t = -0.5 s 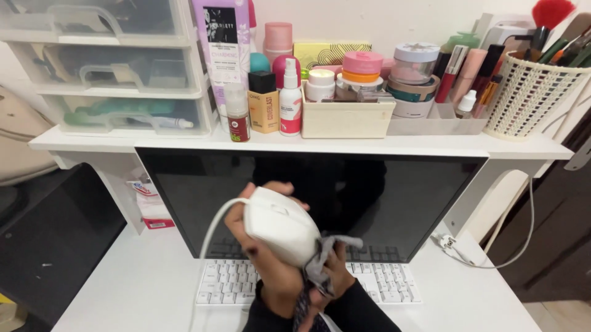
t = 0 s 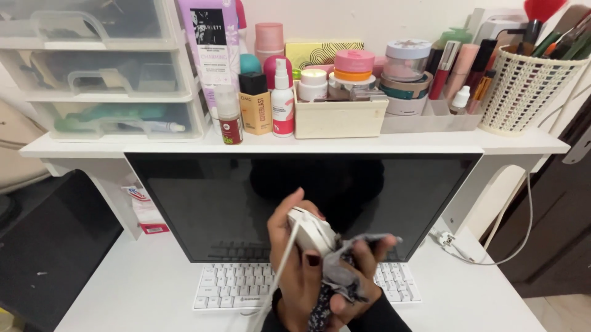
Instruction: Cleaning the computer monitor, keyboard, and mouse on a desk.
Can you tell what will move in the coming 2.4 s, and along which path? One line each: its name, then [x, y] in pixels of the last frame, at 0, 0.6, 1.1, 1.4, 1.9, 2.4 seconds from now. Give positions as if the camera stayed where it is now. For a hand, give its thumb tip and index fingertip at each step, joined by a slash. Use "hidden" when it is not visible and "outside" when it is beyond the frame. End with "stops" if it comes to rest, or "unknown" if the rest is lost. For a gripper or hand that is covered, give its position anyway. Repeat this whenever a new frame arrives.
white wired computer mouse: [311, 234] [231, 241] [242, 286] [196, 294] [273, 244] [285, 238]
gray and black patterned cloth: [339, 275] [274, 279] [308, 256] [303, 265] [358, 270] [338, 283]
left hand: [304, 248]/[291, 194] [214, 235]/[206, 193] [172, 268]/[232, 256] [157, 267]/[201, 271] [230, 253]/[230, 203] [255, 269]/[223, 208]
right hand: [327, 325]/[336, 295] [288, 269]/[282, 255] [313, 260]/[297, 214] [314, 248]/[303, 220] [366, 240]/[356, 216] [349, 285]/[333, 269]

